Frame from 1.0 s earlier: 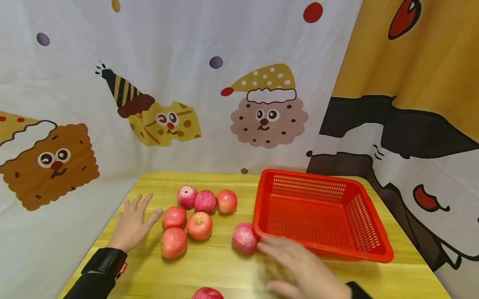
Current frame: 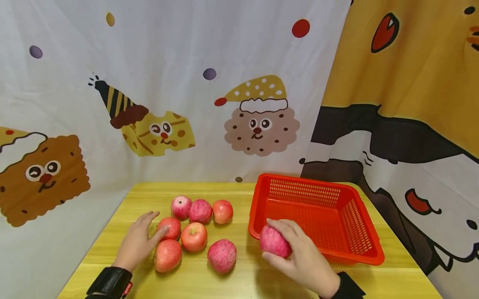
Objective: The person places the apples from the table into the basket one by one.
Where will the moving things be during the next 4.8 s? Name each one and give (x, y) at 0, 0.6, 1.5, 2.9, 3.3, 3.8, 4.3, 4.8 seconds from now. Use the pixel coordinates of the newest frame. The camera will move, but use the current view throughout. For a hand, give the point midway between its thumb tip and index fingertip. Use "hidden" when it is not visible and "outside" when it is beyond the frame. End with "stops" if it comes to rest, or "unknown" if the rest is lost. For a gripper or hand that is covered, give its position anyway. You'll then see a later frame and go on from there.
pink-red streaked apple: (275, 242) (328, 215) (325, 231) (325, 238) stops
pink-red streaked apple: (222, 256) (222, 256) (222, 256) (222, 256) (212, 286) (225, 275) stops
left hand: (164, 222) (168, 225) (166, 228) (194, 257) (221, 272) (231, 273) (228, 271) (226, 269)
right hand: (265, 239) (325, 210) (323, 224) (371, 226) (371, 230) unknown

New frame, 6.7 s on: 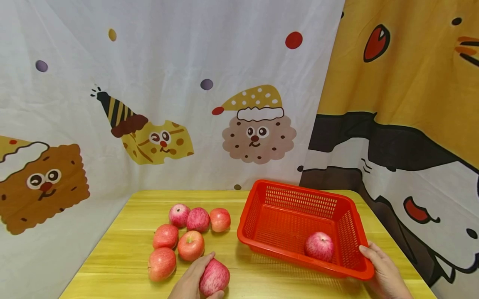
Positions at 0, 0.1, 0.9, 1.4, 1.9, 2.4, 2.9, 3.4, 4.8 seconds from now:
pink-red streaked apple: (214, 278) (214, 277) (210, 275) (210, 261) (230, 235) (235, 232) (248, 227) (268, 234) (282, 224)
left hand: (222, 274) (221, 273) (218, 272) (217, 257) (234, 232) (240, 228) (257, 224) (274, 233) (277, 235)
right hand: (361, 242) (360, 239) (328, 264) (326, 269) stops

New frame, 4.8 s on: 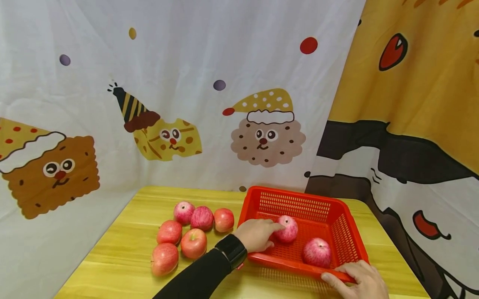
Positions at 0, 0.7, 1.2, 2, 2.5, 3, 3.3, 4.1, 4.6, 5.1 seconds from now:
orange-red apple: (165, 258) (165, 258) (165, 258) (168, 271) (168, 276) (169, 275) (170, 268) (194, 240) (231, 225) (254, 222)
left hand: (281, 239) (273, 229) (190, 238) (179, 271) (179, 275) (179, 272) (179, 265) (204, 238) (239, 224) (261, 220)

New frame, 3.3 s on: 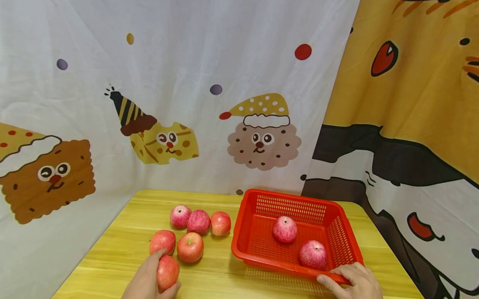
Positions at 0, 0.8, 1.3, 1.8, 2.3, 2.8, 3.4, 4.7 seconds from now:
orange-red apple: (166, 272) (191, 244) (227, 228) (250, 224) (261, 229) (263, 233) (264, 236) (267, 245)
left hand: (175, 270) (200, 242) (235, 227) (258, 223) (268, 229) (270, 234) (272, 237) (273, 244)

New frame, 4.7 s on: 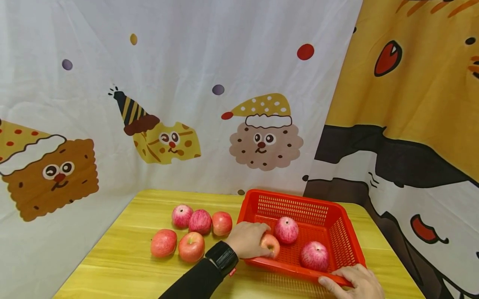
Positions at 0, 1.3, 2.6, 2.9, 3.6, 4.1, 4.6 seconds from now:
orange-red apple: (268, 246) (278, 251) stops
left hand: (274, 245) (276, 247) (267, 225) (257, 218) (227, 237) (221, 246) (204, 248)

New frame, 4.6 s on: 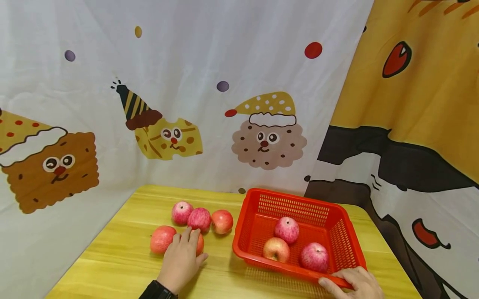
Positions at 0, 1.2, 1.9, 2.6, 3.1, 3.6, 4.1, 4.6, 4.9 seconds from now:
orange-red apple: (192, 244) (203, 257) (204, 256) (200, 256) (203, 251) (206, 251) (208, 251) (212, 254) (213, 256)
left hand: (204, 245) (215, 259) (215, 258) (211, 256) (213, 249) (214, 249) (216, 249) (221, 252) (222, 254)

